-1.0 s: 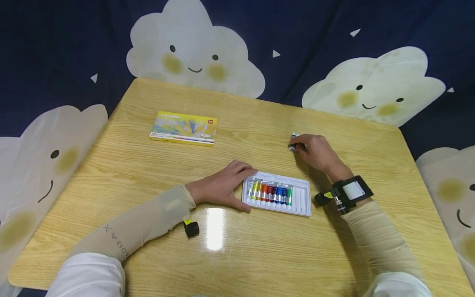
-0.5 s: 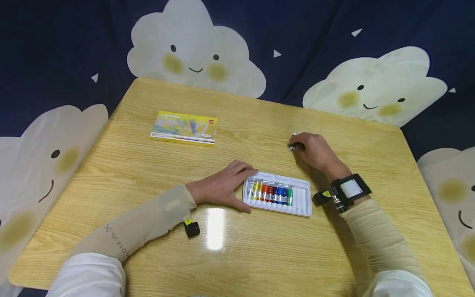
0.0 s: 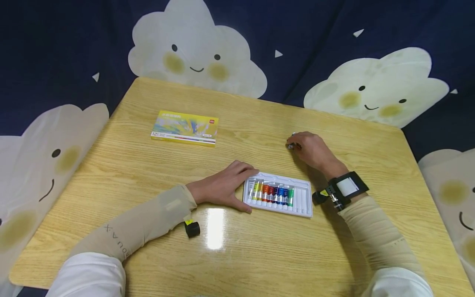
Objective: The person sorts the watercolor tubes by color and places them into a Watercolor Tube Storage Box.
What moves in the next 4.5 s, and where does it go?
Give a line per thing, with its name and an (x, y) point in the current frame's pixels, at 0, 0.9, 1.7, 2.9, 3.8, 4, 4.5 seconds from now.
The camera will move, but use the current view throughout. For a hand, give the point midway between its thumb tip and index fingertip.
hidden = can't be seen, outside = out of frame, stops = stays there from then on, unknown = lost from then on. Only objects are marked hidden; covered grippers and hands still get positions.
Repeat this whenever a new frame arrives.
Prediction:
dark green paint tube: (290, 146) hidden (290, 149) (300, 162) (303, 176) (303, 178) (303, 181)
right hand: (292, 145) (287, 148) (291, 149) (300, 162) (305, 171) (305, 174) (305, 177)

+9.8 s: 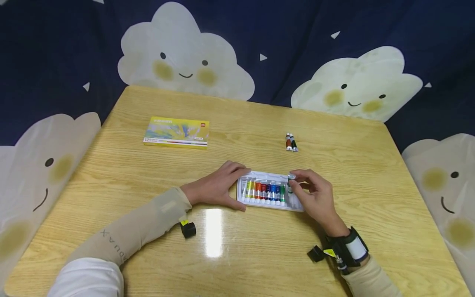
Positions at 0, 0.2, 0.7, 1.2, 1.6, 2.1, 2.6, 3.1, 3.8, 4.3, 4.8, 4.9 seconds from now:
right hand: (293, 179) (293, 179) (293, 180) (293, 180) (294, 179) (295, 178) (292, 181) (292, 185) (295, 182) (299, 175) (299, 166) (300, 162)

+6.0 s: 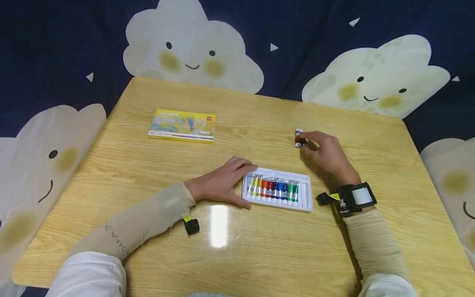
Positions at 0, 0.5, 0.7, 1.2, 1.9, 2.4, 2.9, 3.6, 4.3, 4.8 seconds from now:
brown paint tube: (298, 139) (297, 138) (297, 139) (296, 140) (292, 143) (291, 147) (289, 150) (291, 150) (298, 153) (300, 163)
right hand: (303, 143) (301, 146) (299, 147) (299, 142) (294, 149) (290, 151) (290, 151) (289, 152) (297, 150) (300, 157)

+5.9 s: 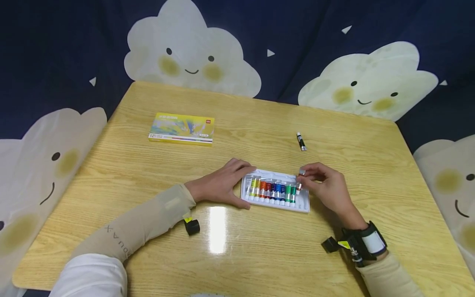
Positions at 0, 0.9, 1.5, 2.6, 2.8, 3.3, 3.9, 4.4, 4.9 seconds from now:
brown paint tube: (300, 182) (298, 193) stops
right hand: (302, 174) (299, 187) (301, 188) (303, 170) (305, 165) (310, 148) (308, 139) (305, 145) (305, 149)

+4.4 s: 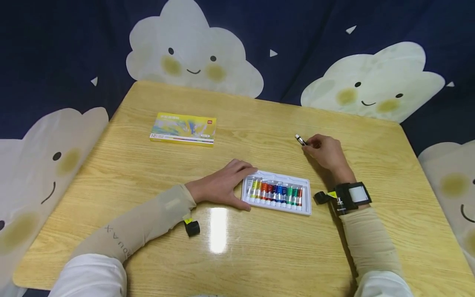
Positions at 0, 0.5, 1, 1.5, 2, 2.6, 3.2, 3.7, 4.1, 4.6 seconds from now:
black paint tube: (302, 142) (301, 146) (303, 145) (308, 141) (311, 148) (308, 167) (312, 178) (308, 189) (306, 196) (306, 199)
right hand: (307, 146) (307, 150) (307, 145) (311, 135) (314, 141) (309, 158) (315, 168) (310, 178) (308, 184) (308, 188)

